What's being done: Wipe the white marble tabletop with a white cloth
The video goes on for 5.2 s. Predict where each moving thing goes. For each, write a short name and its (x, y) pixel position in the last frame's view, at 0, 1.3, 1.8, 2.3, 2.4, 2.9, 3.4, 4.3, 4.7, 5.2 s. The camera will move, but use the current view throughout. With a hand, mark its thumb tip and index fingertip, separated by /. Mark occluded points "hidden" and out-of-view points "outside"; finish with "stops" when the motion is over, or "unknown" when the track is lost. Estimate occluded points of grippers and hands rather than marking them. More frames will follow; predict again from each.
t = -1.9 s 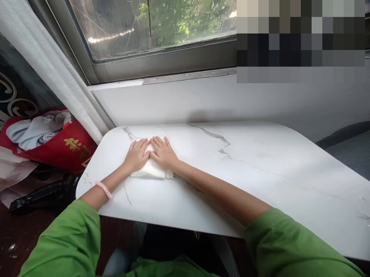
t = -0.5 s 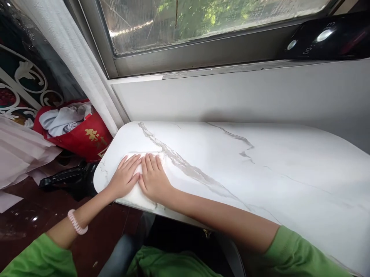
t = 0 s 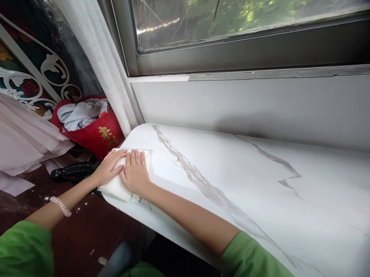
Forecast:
folded white cloth: (125, 175) (129, 171) (126, 189) (160, 143) (166, 139) (169, 141) (171, 164) (201, 155) (209, 139) (210, 143)
left hand: (124, 165)/(129, 154) (128, 163)/(133, 153) (126, 178)/(132, 166) (160, 135)/(165, 131) (164, 130)/(170, 127) (167, 134)/(172, 129) (170, 156)/(175, 148) (198, 147)/(202, 138) (208, 129)/(215, 124) (210, 136)/(215, 130)
right hand: (122, 167)/(128, 153) (127, 166)/(133, 152) (124, 183)/(131, 164) (160, 138)/(165, 129) (166, 133)/(170, 125) (169, 136)/(172, 127) (174, 160)/(175, 147) (203, 150)/(201, 137) (214, 133)/(212, 123) (215, 139)/(213, 129)

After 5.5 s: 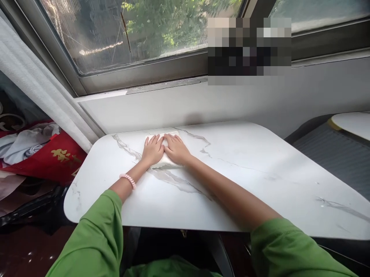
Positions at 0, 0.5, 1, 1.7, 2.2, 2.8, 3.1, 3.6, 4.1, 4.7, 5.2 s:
folded white cloth: (164, 149) (193, 193) (205, 198) (193, 136) (195, 135) (259, 194) (272, 197) (266, 174) (255, 137) (256, 136) (309, 202)
left hand: (162, 145)/(164, 138) (193, 184)/(189, 168) (206, 192)/(200, 172) (193, 129)/(193, 123) (195, 130)/(195, 123) (264, 188)/(245, 165) (281, 194)/(263, 167) (277, 170)/(261, 150) (260, 131)/(250, 121) (263, 131)/(252, 122) (324, 198)/(303, 170)
right hand: (166, 146)/(163, 137) (195, 185)/(185, 168) (208, 191)/(196, 170) (195, 130)/(191, 122) (197, 131)/(193, 123) (263, 187)/(245, 165) (279, 190)/(258, 167) (276, 167)/(257, 150) (261, 132)/(246, 122) (264, 131)/(249, 122) (323, 197)/(305, 170)

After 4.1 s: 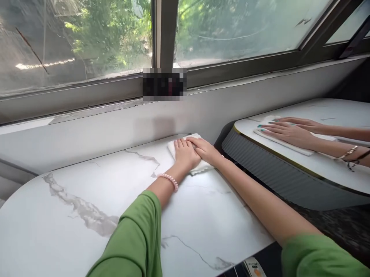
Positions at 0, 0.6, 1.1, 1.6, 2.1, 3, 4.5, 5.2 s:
folded white cloth: (193, 154) (193, 152) (238, 219) (235, 223) (199, 184) (165, 154) (139, 233) (127, 164)
left hand: (194, 149)/(186, 140) (196, 149)/(188, 140) (246, 214)/(227, 186) (242, 221)/(224, 190) (201, 181)/(194, 164) (164, 150)/(163, 142) (137, 228)/(139, 202) (122, 157)/(127, 150)
right hand: (195, 149)/(184, 140) (197, 148)/(186, 140) (245, 211)/(227, 187) (242, 216)/(223, 191) (203, 179)/(190, 164) (168, 149)/(162, 141) (143, 226)/(137, 198) (127, 157)/(125, 149)

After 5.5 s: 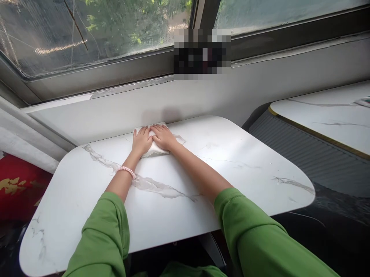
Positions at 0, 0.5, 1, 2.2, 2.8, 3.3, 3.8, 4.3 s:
folded white cloth: (153, 141) (154, 204) (134, 211) (118, 176) (94, 227) (92, 162) (88, 157) (74, 183)
left hand: (149, 135)/(151, 129) (151, 193)/(152, 176) (129, 201)/(131, 181) (113, 169)/(117, 159) (92, 217)/(97, 197) (90, 157)/(93, 150) (85, 152)/(90, 145) (70, 178)/(76, 168)
right hand: (154, 135)/(150, 127) (154, 194)/(149, 175) (134, 200)/(128, 180) (116, 171)/(114, 158) (92, 224)/(91, 198) (89, 159)/(92, 148) (85, 154)/(89, 143) (70, 181)/(74, 165)

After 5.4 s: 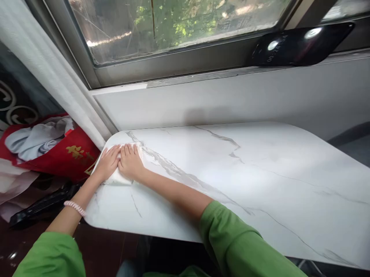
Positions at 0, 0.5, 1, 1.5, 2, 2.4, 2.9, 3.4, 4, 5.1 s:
folded white cloth: (120, 163) (136, 139) (143, 172) (151, 201) (158, 140) (160, 141) (174, 163) (212, 221) (193, 138) (265, 213)
left hand: (118, 157)/(123, 148) (135, 134)/(139, 129) (140, 166)/(144, 153) (149, 190)/(153, 171) (155, 135)/(157, 127) (157, 134)/(159, 128) (171, 156)/(171, 145) (208, 212)/(208, 188) (192, 133)/(193, 125) (268, 208)/(251, 180)
right hand: (120, 160)/(123, 146) (137, 135)/(138, 127) (142, 167)/(140, 153) (150, 194)/(147, 171) (158, 135)/(155, 126) (160, 135)/(158, 126) (174, 158)/(170, 144) (214, 215)/(201, 185) (194, 133)/(190, 123) (265, 206)/(254, 177)

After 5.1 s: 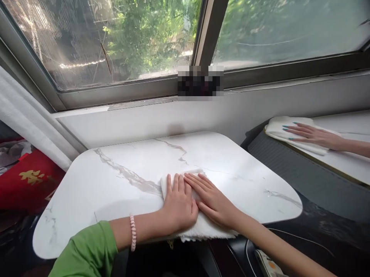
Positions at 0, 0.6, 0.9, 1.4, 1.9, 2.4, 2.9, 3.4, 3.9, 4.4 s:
folded white cloth: (195, 203) (195, 189) (185, 160) (181, 146) (232, 194) (254, 203) (243, 170) (215, 140) (222, 149) (261, 200)
left hand: (197, 199)/(188, 180) (197, 184)/(191, 168) (185, 155)/(183, 146) (180, 142)/(179, 136) (238, 189)/(222, 171) (266, 197)/(248, 175) (250, 164)/(238, 151) (216, 135)/(213, 129) (224, 144)/(219, 135) (271, 197)/(257, 174)
right hand: (195, 198)/(184, 177) (196, 182)/(184, 165) (186, 155)/(178, 146) (182, 143)/(176, 135) (233, 188)/(221, 169) (258, 192)/(244, 172) (247, 163)/(232, 150) (217, 135)/(207, 128) (226, 144)/(215, 135) (269, 194)/(255, 171)

